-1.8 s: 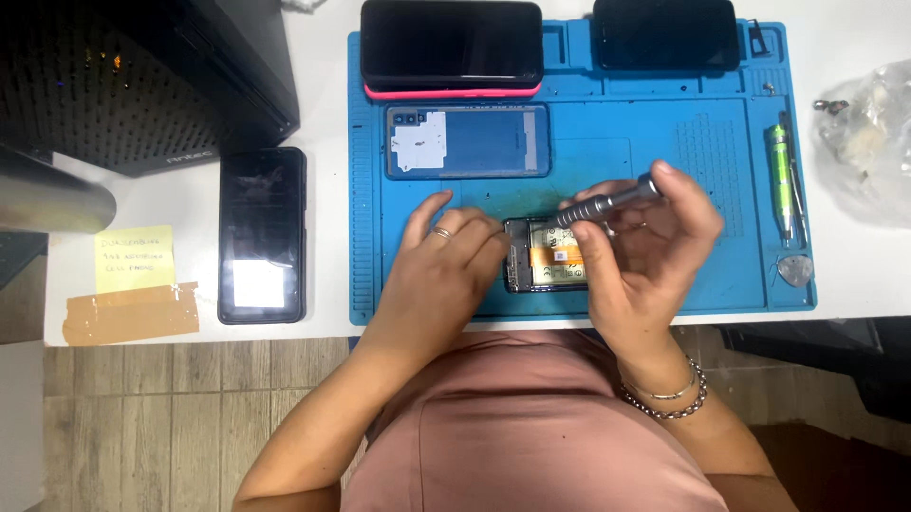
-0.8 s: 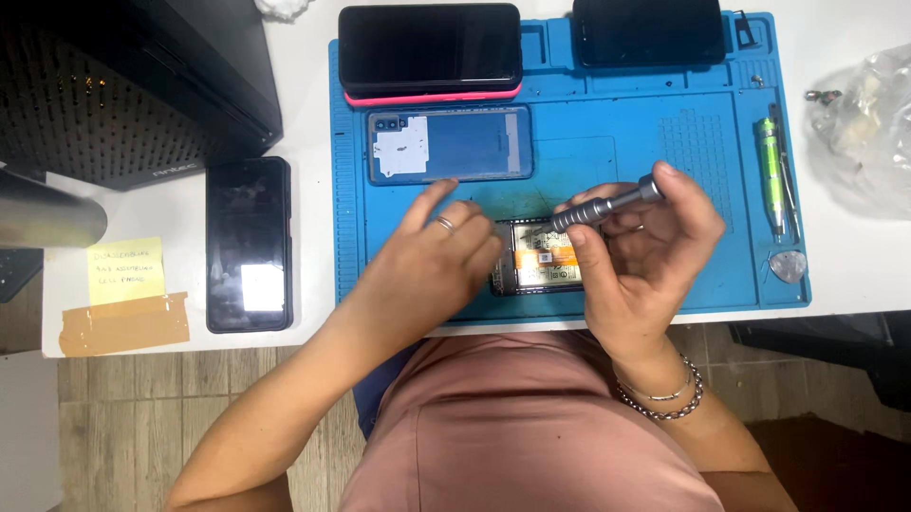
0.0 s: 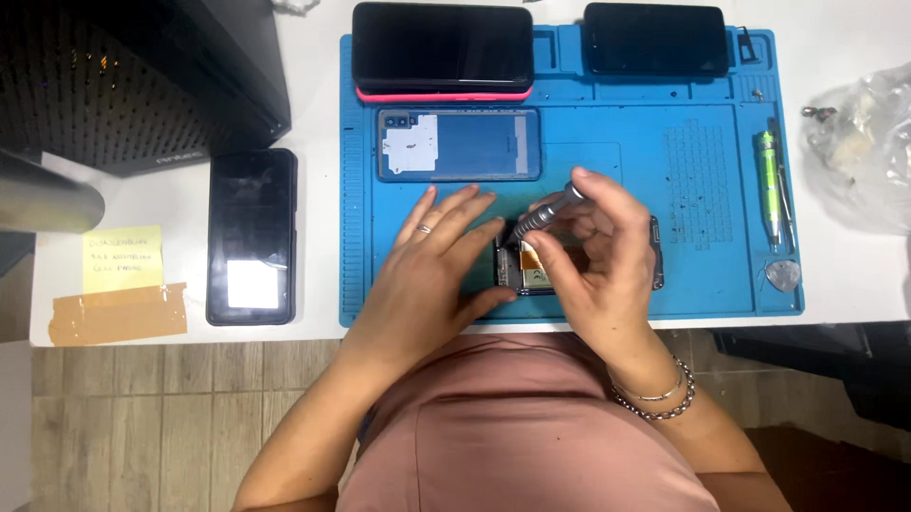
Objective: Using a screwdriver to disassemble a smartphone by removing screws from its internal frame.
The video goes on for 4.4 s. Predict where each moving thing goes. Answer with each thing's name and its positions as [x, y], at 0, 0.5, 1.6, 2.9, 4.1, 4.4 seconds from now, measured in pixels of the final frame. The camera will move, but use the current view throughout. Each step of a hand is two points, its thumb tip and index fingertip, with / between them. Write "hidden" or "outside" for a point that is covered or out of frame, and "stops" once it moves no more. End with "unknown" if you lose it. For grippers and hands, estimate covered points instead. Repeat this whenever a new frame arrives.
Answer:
gray metal precision screwdriver: [545, 213] [538, 216] [517, 223] [517, 216] [543, 217] [535, 220]
right hand: [531, 237]/[580, 178] [527, 237]/[573, 178] [520, 241]/[534, 185] [513, 238]/[531, 178] [538, 240]/[571, 182] [533, 246]/[555, 187]

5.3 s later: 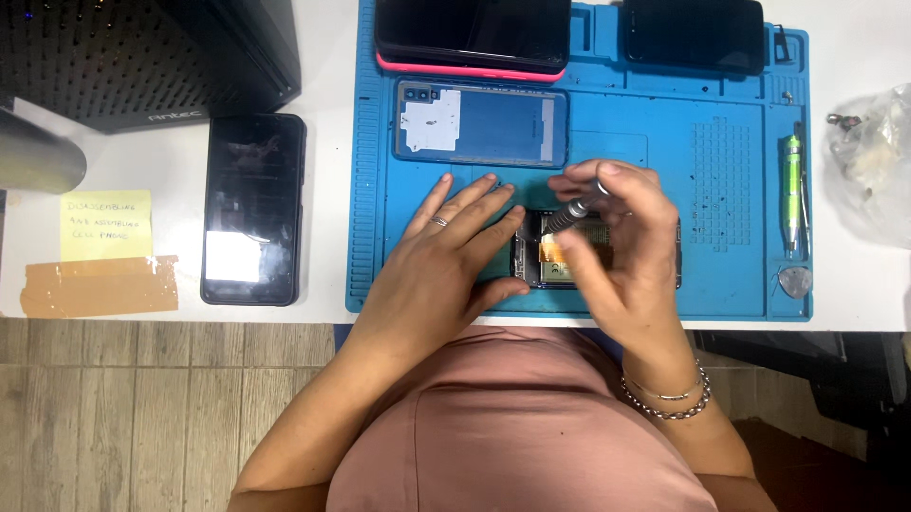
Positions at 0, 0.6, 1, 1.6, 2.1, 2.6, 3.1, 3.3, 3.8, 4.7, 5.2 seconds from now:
gray metal precision screwdriver: [574, 212] [574, 211] [575, 210] [574, 209] [594, 198] [592, 199] [562, 222] stops
right hand: [571, 230]/[603, 178] [556, 238]/[606, 176] [572, 231]/[603, 175] [586, 226]/[605, 167] [573, 220]/[636, 156] [569, 224]/[632, 160] [549, 247]/[600, 185] [544, 249]/[596, 185] [553, 251]/[598, 191] stops

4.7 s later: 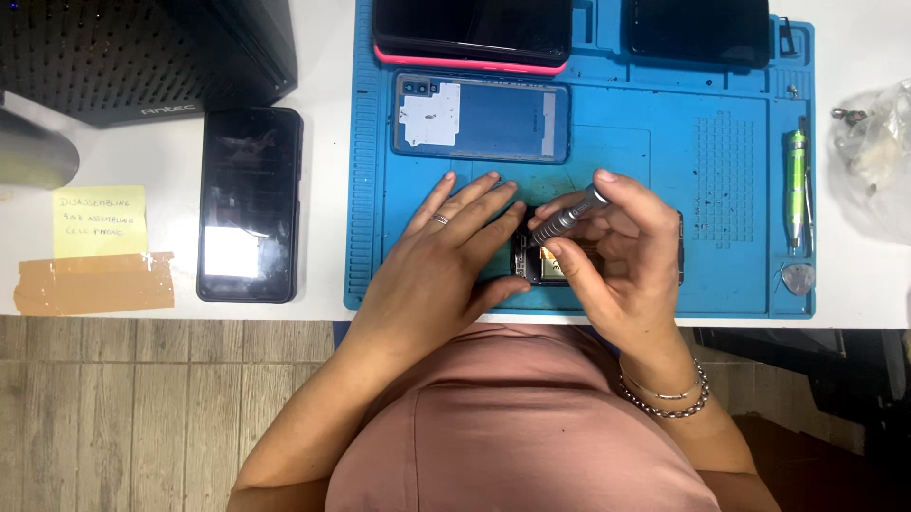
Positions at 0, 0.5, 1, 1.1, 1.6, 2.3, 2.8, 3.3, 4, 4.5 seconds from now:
gray metal precision screwdriver: [564, 220] [565, 220] [620, 234] [634, 239] [663, 238] [662, 236] [666, 234] [672, 233] [603, 246] [590, 252]
opened smartphone with exposed battery: [596, 247] [595, 248] [603, 249] [607, 248] [621, 252] [621, 248] [622, 247] [622, 247] [614, 244] hidden
left hand: [530, 284]/[523, 211] [530, 285]/[522, 210] [517, 252]/[525, 249] [523, 253]/[524, 256] [529, 265]/[532, 265] [525, 260]/[532, 264] [481, 199]/[487, 210] [474, 181]/[479, 183] [535, 291]/[550, 215] unknown
right hand: [552, 246]/[599, 182] [555, 246]/[603, 182] [595, 256]/[684, 209] [611, 257]/[707, 213] [640, 255]/[741, 211] [641, 256]/[742, 208] [640, 253]/[743, 205] [645, 253]/[747, 205] [584, 268]/[656, 211] [574, 276]/[641, 220]

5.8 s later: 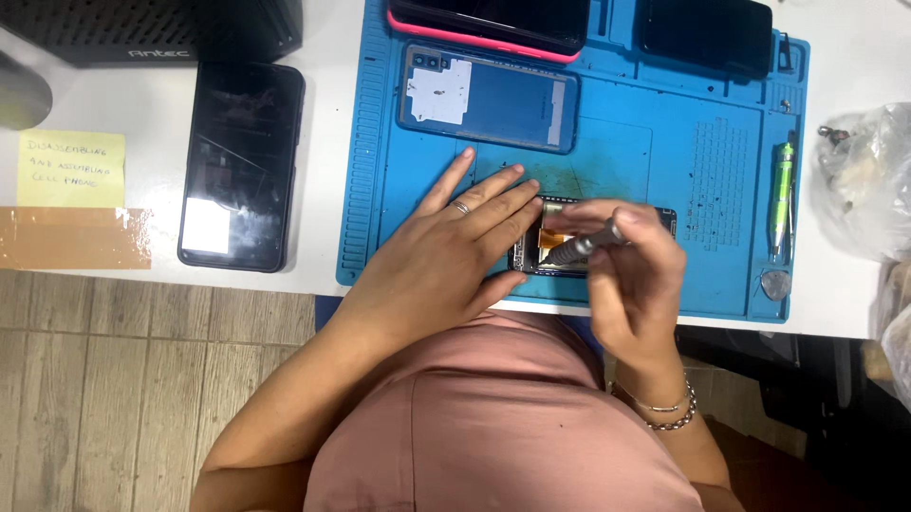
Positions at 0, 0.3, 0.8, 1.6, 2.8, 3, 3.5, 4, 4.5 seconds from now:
gray metal precision screwdriver: [581, 247] [582, 248] [580, 248] [583, 248] [561, 245] stops
right hand: [584, 256]/[622, 216] [589, 260]/[622, 220] [595, 255]/[621, 219] [567, 266]/[630, 226] [551, 269]/[601, 219] [545, 274]/[606, 219] [542, 278]/[599, 218] [553, 275]/[604, 221] [549, 279]/[607, 224]

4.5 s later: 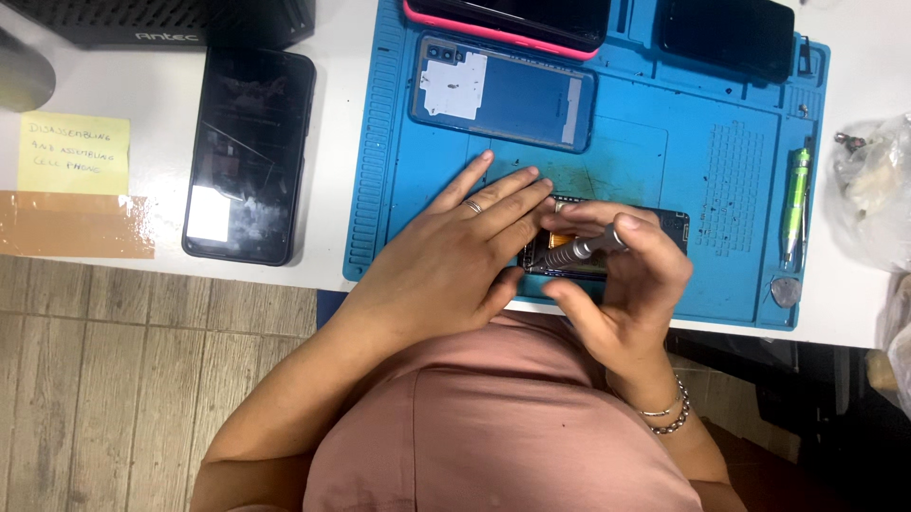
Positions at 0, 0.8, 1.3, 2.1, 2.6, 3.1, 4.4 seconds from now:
gray metal precision screwdriver: [576, 250] [577, 250] [588, 252] [594, 265] [586, 284] [599, 295] [560, 339]
opened smartphone with exposed battery: [602, 242] [601, 242] [602, 243] [607, 242] [607, 242] [607, 243] [625, 240]
left hand: [524, 273]/[556, 208] [527, 270]/[554, 208] [522, 266]/[557, 202] [531, 262]/[556, 202] [527, 250]/[557, 202] [523, 250]/[555, 203] [546, 271]/[567, 207]
right hand: [562, 281]/[627, 227] [564, 268]/[625, 223] [571, 273]/[634, 237] [580, 280]/[652, 254] [570, 292]/[640, 282] [572, 301]/[649, 316] [572, 364]/[565, 363]

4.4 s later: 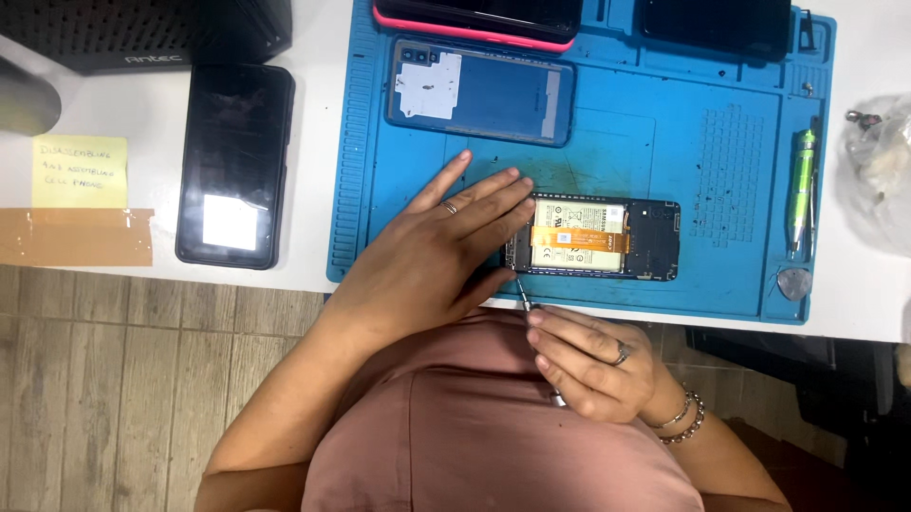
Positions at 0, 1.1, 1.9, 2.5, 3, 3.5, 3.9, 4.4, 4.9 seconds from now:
gray metal precision screwdriver: [538, 338] [515, 339] [502, 341] [530, 352] [534, 346] [515, 338] [528, 343] [543, 355] [548, 356]
opened smartphone with exposed battery: [592, 236] [585, 244] [584, 246] [586, 246] [586, 246] [595, 247] [607, 244] stops
left hand: [517, 270]/[536, 205] [518, 269]/[534, 204] [516, 271]/[535, 208] [495, 303]/[477, 242] [395, 247]/[357, 278] [489, 262]/[544, 201] [515, 269]/[561, 197] [529, 285]/[563, 195] [524, 285]/[555, 177]
right hand: [550, 363]/[543, 362] [512, 362]/[509, 362] [492, 352]/[497, 358] [519, 341]/[531, 341] [525, 341]/[534, 338] [510, 344]/[517, 346] [529, 357]/[526, 355] [545, 371]/[543, 367] [545, 374]/[549, 366]

